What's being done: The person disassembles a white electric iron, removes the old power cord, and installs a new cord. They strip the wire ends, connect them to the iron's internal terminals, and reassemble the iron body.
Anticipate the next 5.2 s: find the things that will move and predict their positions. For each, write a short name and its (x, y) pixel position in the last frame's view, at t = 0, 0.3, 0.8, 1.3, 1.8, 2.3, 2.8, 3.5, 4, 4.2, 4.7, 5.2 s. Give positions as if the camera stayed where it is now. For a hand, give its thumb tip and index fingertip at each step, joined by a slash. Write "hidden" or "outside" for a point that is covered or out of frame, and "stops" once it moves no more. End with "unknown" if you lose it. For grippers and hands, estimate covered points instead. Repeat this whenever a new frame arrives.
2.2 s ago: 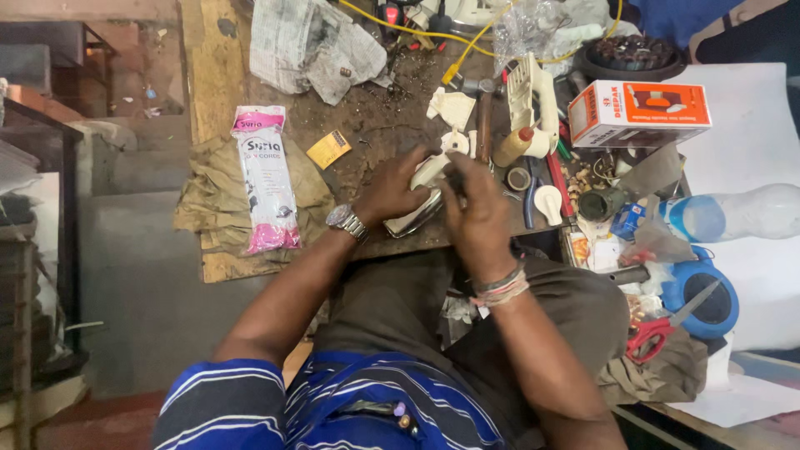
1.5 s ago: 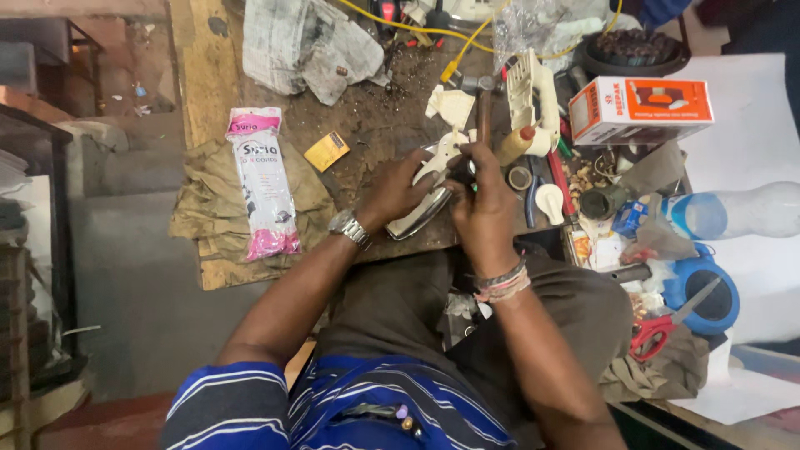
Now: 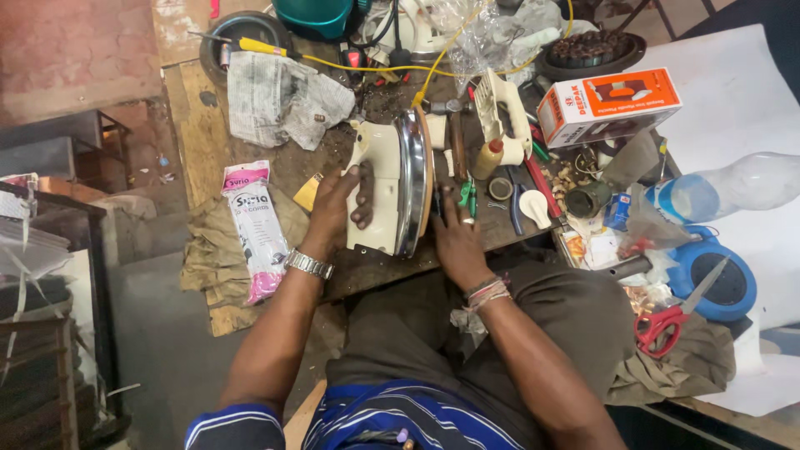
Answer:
white electric iron: (392, 185) (414, 195) (420, 206) (430, 209) (429, 210) (426, 212) (396, 220) (391, 202) (396, 196) (396, 198) (407, 192) (405, 193)
left hand: (355, 170)/(367, 174) (374, 178)/(387, 183) (386, 188)/(397, 192) (402, 191)/(412, 185) (404, 197)/(410, 196) (399, 201)/(408, 196) (384, 202)/(389, 196) (392, 184)/(397, 188) (399, 176)/(398, 178) (399, 182)/(402, 183) (410, 159)/(410, 155) (412, 172)/(387, 125)
right hand: (442, 233)/(436, 213) (468, 206)/(449, 175) (448, 231)/(447, 180) (454, 238)/(447, 193) (463, 233)/(442, 194) (465, 234)/(451, 195) (445, 213)/(431, 207) (452, 216)/(442, 194) (444, 222)/(440, 195) (446, 221)/(440, 195) (432, 216)/(445, 189) (416, 228)/(426, 193)

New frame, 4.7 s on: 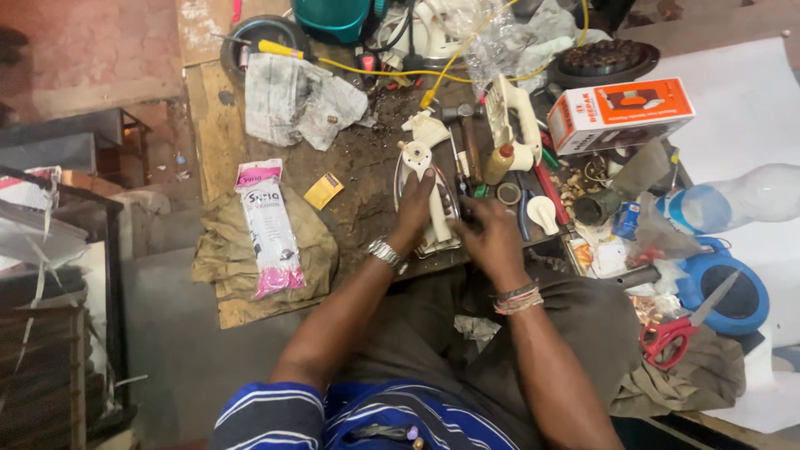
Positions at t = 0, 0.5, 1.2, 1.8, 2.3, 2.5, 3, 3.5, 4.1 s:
left hand: (430, 168)/(429, 164) (432, 181)/(409, 134) (433, 179)/(405, 142) (421, 151)/(418, 146) (423, 148)/(421, 144) (426, 149)/(414, 145) (430, 147)/(415, 137) (426, 146)/(421, 134) (433, 143)/(431, 131)
right hand: (449, 224)/(464, 199) (433, 235)/(444, 201) stops

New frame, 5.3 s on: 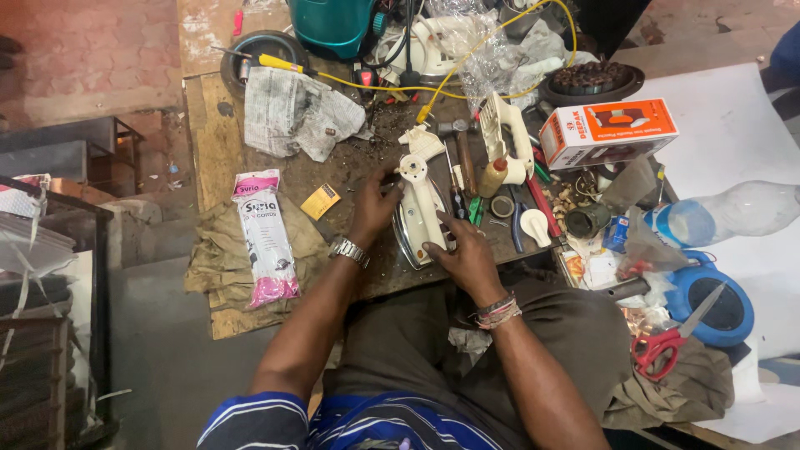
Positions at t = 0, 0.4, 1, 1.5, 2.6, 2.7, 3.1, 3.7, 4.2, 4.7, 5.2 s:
white electric iron: (419, 212) (417, 211) (418, 214) (417, 219) (416, 203) (414, 202) (407, 189) stops
left hand: (402, 187)/(396, 162) (396, 174)/(391, 152) (402, 174)/(401, 160) (411, 174)/(406, 161) (417, 258)/(421, 231) (412, 251)/(415, 223) (405, 246)/(404, 215) (407, 242)/(403, 212) (407, 261)/(410, 233) (416, 254)/(416, 238) (418, 242)/(420, 231)
right hand: (425, 247)/(440, 213) (426, 246)/(440, 212) (425, 249)/(439, 215) (427, 249)/(439, 214) (445, 251)/(438, 236) (438, 245)/(435, 232) (440, 235)/(440, 220) (444, 239)/(445, 234) (441, 244)/(444, 237) (434, 242)/(433, 234) (434, 246)/(433, 235)

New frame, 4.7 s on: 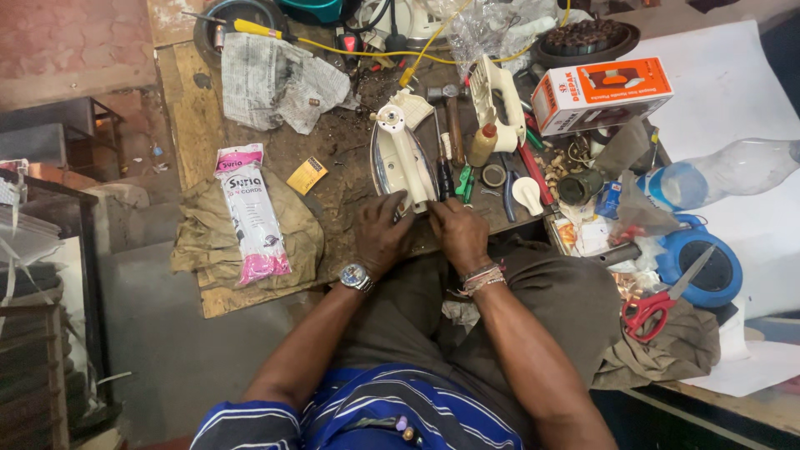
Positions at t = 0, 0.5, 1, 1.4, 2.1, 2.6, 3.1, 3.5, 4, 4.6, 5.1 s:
yellow matchbox: (306, 175) (306, 175) (306, 175) (312, 167) (339, 198) (331, 200) stops
round white dial knob: (526, 193) (526, 193) (526, 193) (526, 193) (526, 193) (526, 193) hidden hidden hidden (520, 193) (580, 149)
left hand: (412, 227)/(411, 211) (414, 215)/(415, 203) (343, 194)/(334, 169) (315, 186)/(307, 160) (347, 213)/(336, 189) (389, 225)/(366, 198) (394, 233)/(368, 199) (395, 231)/(373, 198) stops
right hand: (429, 214)/(429, 206) (430, 219)/(428, 207) (468, 201)/(472, 193) (459, 208)/(463, 201) (543, 183)/(547, 179) (537, 175)/(543, 166) (479, 161)/(501, 127) (469, 163)/(489, 126) (487, 151)/(496, 120) (524, 211)/(539, 201) (561, 167)/(580, 171)

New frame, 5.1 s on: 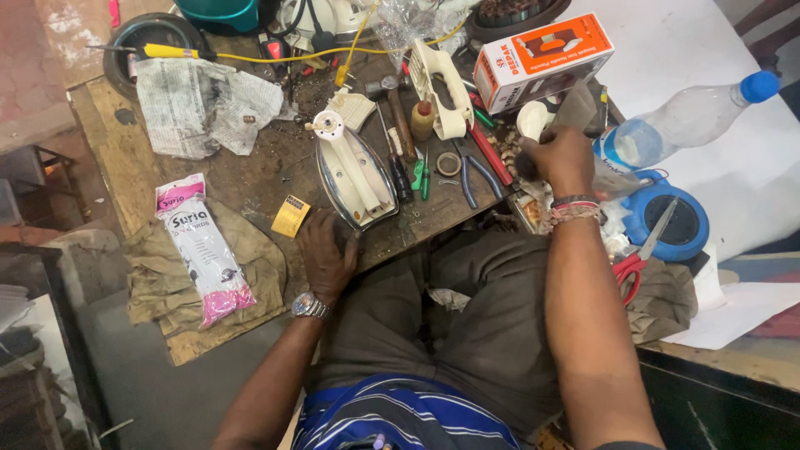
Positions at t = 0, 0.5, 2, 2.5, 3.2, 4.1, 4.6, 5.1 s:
pink and white Suria cord packet: (204, 249) (204, 249) (204, 249) (204, 249) (204, 249) (204, 249) (204, 249) (192, 236)
round white dial knob: (532, 120) (483, 148) (480, 137) stops
green-handled wire stripper: (418, 175) (418, 175) (418, 175) (418, 168) (432, 159) stops
small green screwdriver: (426, 183) (426, 183) (425, 173) (434, 169) (448, 162) stops
left hand: (357, 233)/(334, 212) (356, 234)/(334, 212) (354, 233)/(333, 210) (353, 234)/(333, 212) (352, 233)/(334, 211) (354, 236)/(336, 215) (349, 239)/(338, 221) (228, 247)/(177, 230)
right hand: (517, 142)/(538, 141) (486, 165)/(509, 158) (421, 193)/(443, 188) (430, 190)/(419, 175) (417, 210)/(428, 193) (399, 199)/(411, 177) (417, 187)/(415, 176) (424, 187)/(420, 164)

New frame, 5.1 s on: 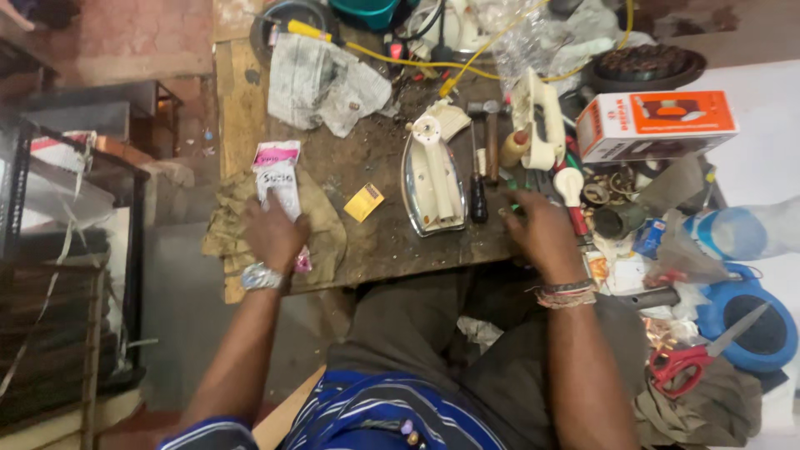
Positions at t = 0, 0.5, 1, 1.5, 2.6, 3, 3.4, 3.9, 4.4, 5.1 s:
pink and white Suria cord packet: (281, 200) (298, 191) (439, 149) (452, 153) (413, 142) (406, 162) (414, 173) (429, 185) (527, 169) (232, 170)
left hand: (305, 219)/(269, 191) (310, 214)/(292, 201) (445, 180)/(433, 151) (458, 188)/(448, 157) (414, 169)/(396, 138) (386, 156)/(386, 140) (415, 198)/(412, 170) (347, 157)/(351, 159) (329, 198)/(332, 185) (186, 147)/(199, 152)
right hand: (505, 216)/(507, 193) (452, 261)/(449, 239) (473, 239)/(476, 211) (485, 231)/(487, 211) (482, 254)/(481, 237) (459, 259)/(457, 252) (467, 259)/(455, 255) (518, 248)/(522, 272) (618, 254)/(610, 271) (542, 248)/(517, 256)

